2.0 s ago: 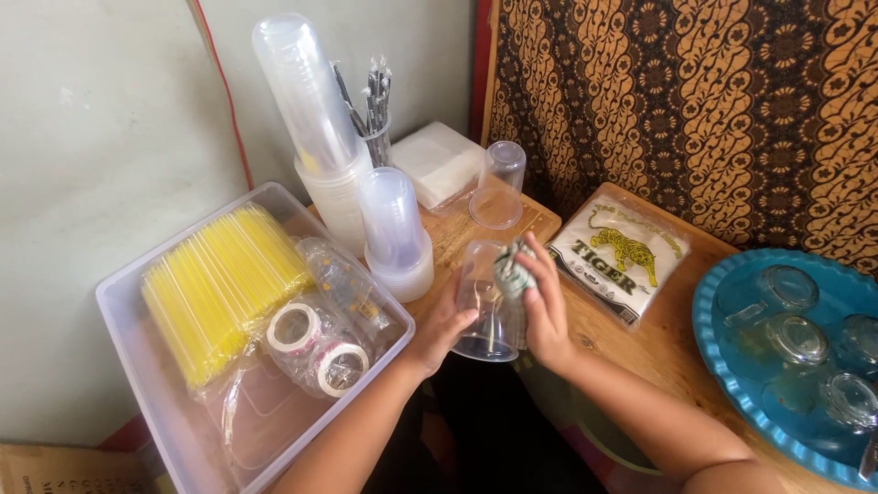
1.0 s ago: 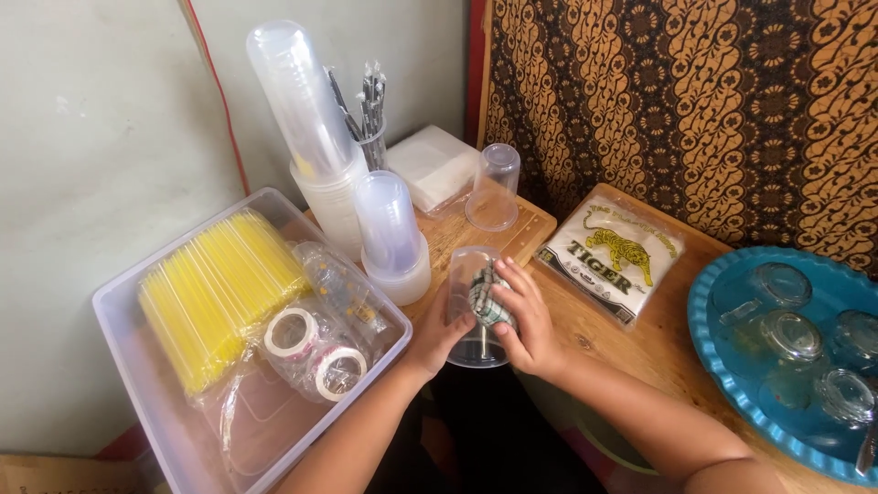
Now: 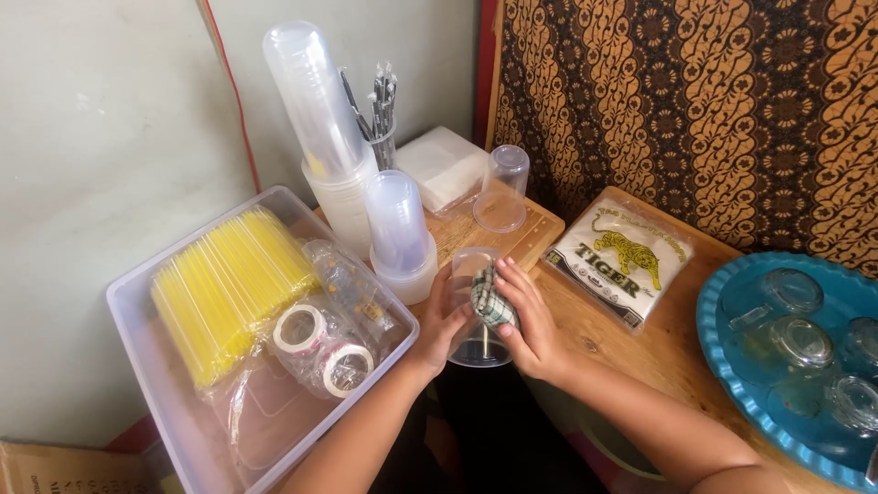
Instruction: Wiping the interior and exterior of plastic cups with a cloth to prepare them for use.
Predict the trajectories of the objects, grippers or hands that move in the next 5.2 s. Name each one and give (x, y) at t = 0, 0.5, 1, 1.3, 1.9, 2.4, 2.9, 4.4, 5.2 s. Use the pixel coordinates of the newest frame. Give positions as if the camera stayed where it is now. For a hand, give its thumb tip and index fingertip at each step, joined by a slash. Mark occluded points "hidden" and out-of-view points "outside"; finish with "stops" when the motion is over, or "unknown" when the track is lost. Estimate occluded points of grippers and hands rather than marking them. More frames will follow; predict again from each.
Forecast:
clear plastic cup: (477, 307) (483, 315) (481, 316) (481, 317) (486, 323) (483, 319) (488, 324) (501, 339) (499, 349)
green checkered cloth: (492, 298) (519, 297) (507, 291) (492, 307) (521, 302) (506, 294) (522, 302) (532, 303) (523, 308)
left hand: (471, 305)/(456, 260) (480, 306)/(475, 264) (479, 311)/(468, 261) (482, 323)/(465, 261) (497, 331)/(488, 262) (487, 324)/(470, 267) (495, 333)/(479, 270) (522, 368)/(488, 278) (512, 376)/(500, 302)
right hand: (503, 331)/(494, 280) (538, 280)/(526, 241) (519, 305)/(513, 259) (503, 343)/(499, 289) (543, 284)/(531, 243) (507, 317)/(513, 266) (536, 286)/(528, 243) (553, 286)/(533, 241) (519, 287)/(495, 270)

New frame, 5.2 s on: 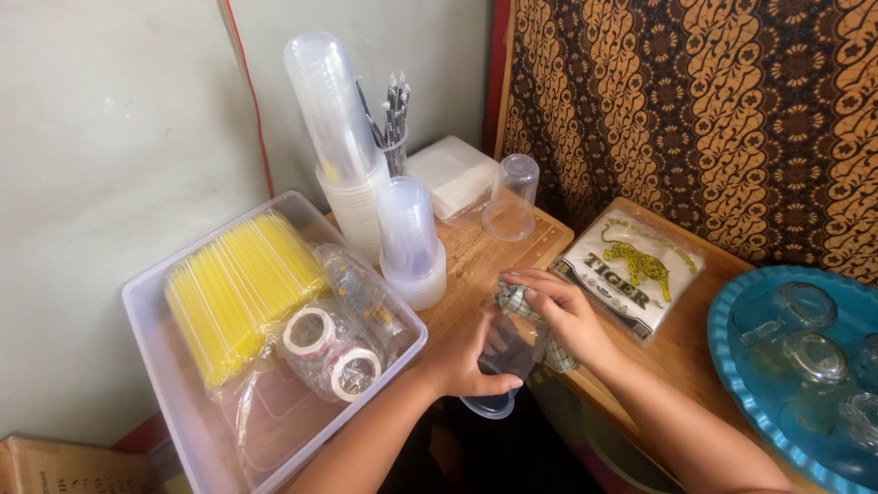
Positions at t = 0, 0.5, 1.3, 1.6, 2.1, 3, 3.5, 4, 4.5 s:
clear plastic cup: (505, 357) (503, 351) (489, 328) (496, 335) (487, 316) (494, 343) (493, 332) (487, 344) (487, 341)
green checkered cloth: (530, 316) (525, 308) (515, 319) (527, 318) (520, 307) (527, 318) (504, 306) (518, 315) (508, 313)
left hand: (518, 383)/(507, 310) (517, 379)/(503, 307) (501, 342)/(470, 275) (505, 353)/(468, 274) (500, 324)/(467, 261) (492, 331)/(474, 287) (496, 314)/(491, 272) (495, 331)/(468, 277) (500, 329)/(495, 283)
right hand: (527, 294)/(502, 278) (536, 295)/(511, 273) (523, 341)/(521, 297) (534, 292)/(512, 258) (524, 316)/(524, 265) (541, 311)/(538, 260) (510, 339)/(503, 291) (529, 312)/(525, 262) (518, 344)/(511, 297)

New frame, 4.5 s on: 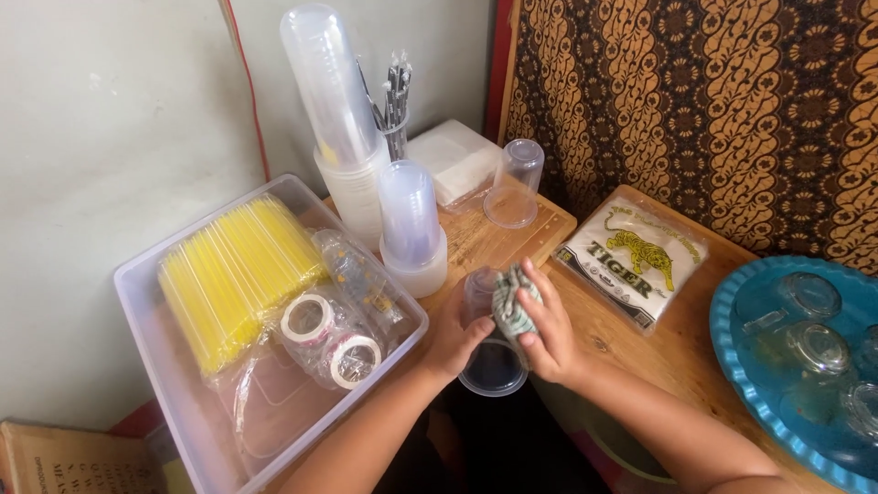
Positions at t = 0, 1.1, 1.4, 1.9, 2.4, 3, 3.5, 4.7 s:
clear plastic cup: (490, 332) (486, 301) (490, 303) (490, 315) (505, 318) (501, 316) (502, 318) (468, 296)
green checkered cloth: (512, 305) (516, 282) (519, 284) (515, 302) (525, 303) (520, 294) (530, 358) (533, 300)
left hand: (504, 320)/(498, 273) (509, 331)/(473, 261) (518, 335)/(481, 268) (525, 347)/(495, 280) (531, 349)/(489, 283) (535, 349)/(498, 287) (525, 348)/(491, 288) (457, 336)/(419, 268)
right hand: (522, 336)/(516, 288) (521, 310)/(498, 299) (523, 312)/(503, 302) (514, 343)/(492, 330) (526, 297)/(499, 287) (522, 305)/(496, 296) (508, 285)/(489, 274) (528, 282)/(543, 261)

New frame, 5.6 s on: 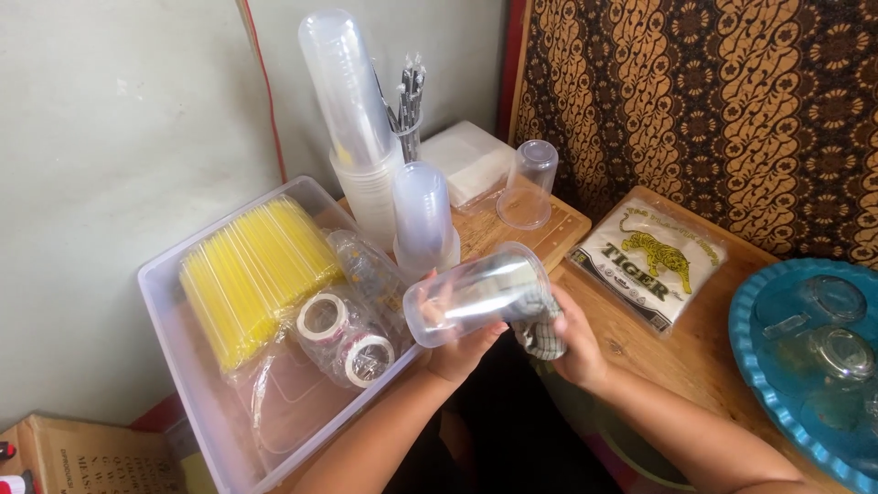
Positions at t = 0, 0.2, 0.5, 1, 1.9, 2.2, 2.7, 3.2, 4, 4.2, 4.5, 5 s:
clear plastic cup: (476, 295) (486, 302) (489, 307) (492, 301) (488, 293) (477, 296) (477, 300) (481, 302) (509, 320) (521, 327) stops
green checkered cloth: (532, 310) (505, 324) (500, 324) (504, 325) (499, 316) (490, 319) (522, 310) (535, 270) (535, 296) (558, 291) (527, 299) (540, 296)
left hand: (511, 324)/(436, 274) (514, 335)/(458, 270) (509, 341)/(466, 271) (522, 342)/(485, 273) (526, 338)/(473, 260) (519, 331)/(455, 266) (526, 320)/(448, 268) (523, 334)/(468, 266) (524, 368)/(524, 278) (530, 377)/(527, 293) (518, 340)/(519, 274) (509, 329)/(511, 273)
right hand: (555, 323)/(526, 281) (501, 374)/(492, 310) (501, 374)/(486, 317) (506, 377)/(497, 290) (506, 369)/(492, 289) (495, 369)/(490, 292) (535, 318)/(516, 276) (539, 308)/(536, 267) (538, 326)/(532, 263) (555, 296)/(562, 235) (531, 336)/(528, 278) (538, 326)/(544, 274)

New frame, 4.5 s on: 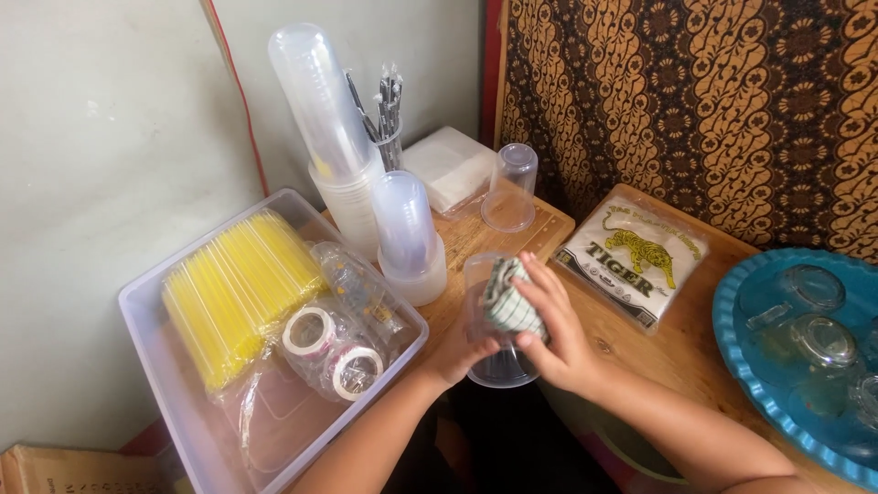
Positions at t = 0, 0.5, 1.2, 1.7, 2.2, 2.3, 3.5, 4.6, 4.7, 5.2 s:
clear plastic cup: (497, 321) (501, 326) (508, 333) (511, 368) (518, 341) (511, 340) (516, 345) (524, 317) (524, 314) (529, 134)
green checkered cloth: (512, 301) (524, 297) (539, 294) (535, 301) (527, 294) (533, 293) (533, 311) (600, 373) (610, 360) (593, 165)
left hand: (504, 342)/(504, 275) (494, 331)/(495, 275) (520, 357)/(500, 285) (530, 389)/(533, 310) (535, 386)/(503, 301) (529, 381)/(491, 296) (531, 386)/(496, 309) (535, 355)/(499, 288) (545, 364)/(496, 283) (541, 357)/(492, 285)
right hand: (517, 337)/(511, 279) (523, 327)/(527, 274) (532, 332)/(542, 303) (530, 315)/(506, 294) (555, 297)/(528, 272) (554, 312)/(540, 274) (532, 300)/(503, 282) (533, 352)/(520, 276) (536, 342)/(523, 274) (530, 139)/(554, 84)

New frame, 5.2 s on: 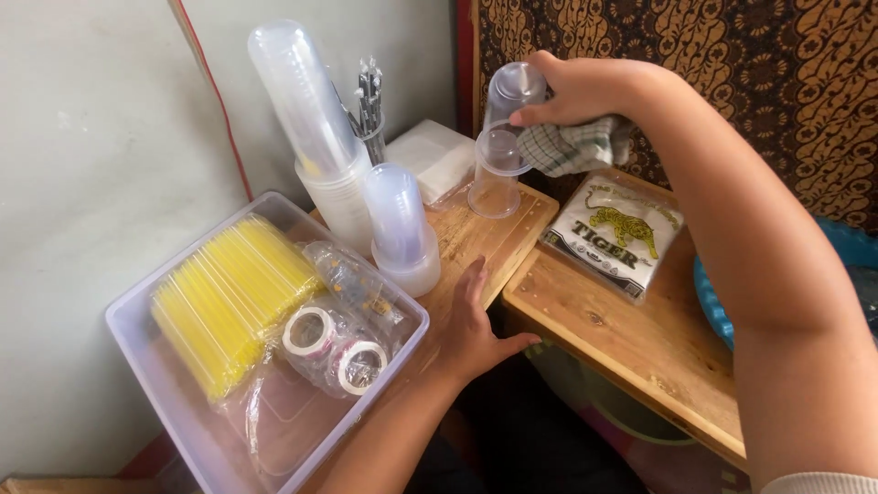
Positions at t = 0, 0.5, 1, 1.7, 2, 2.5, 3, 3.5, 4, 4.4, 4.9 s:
clear plastic cup: (510, 119) (500, 141) (502, 142) (506, 144) (507, 145) (504, 156) (499, 162) (495, 178) stops
green checkered cloth: (573, 145) (552, 151) (550, 159) (533, 143) (539, 146) (539, 153) (531, 166) (546, 233) (470, 299) (466, 292) (467, 289)
left hand: (537, 336)/(486, 270) (539, 339)/(491, 273) (544, 339)/(497, 275) (542, 337)/(505, 273) (541, 336)/(508, 276) (535, 303)/(513, 262) (546, 248)/(512, 211) (524, 302)/(508, 280) (421, 217)/(359, 174) (418, 209)/(359, 179) (423, 204)/(360, 179)
right hand: (511, 124)/(530, 70) (498, 134)/(520, 74) (501, 141)/(494, 108) (493, 131)/(522, 97) (497, 137)/(519, 113) (496, 151)/(513, 107) (493, 163)/(507, 116) (492, 215)/(485, 172) (422, 282)/(428, 219) (413, 279)/(409, 217) (410, 280)/(407, 231)

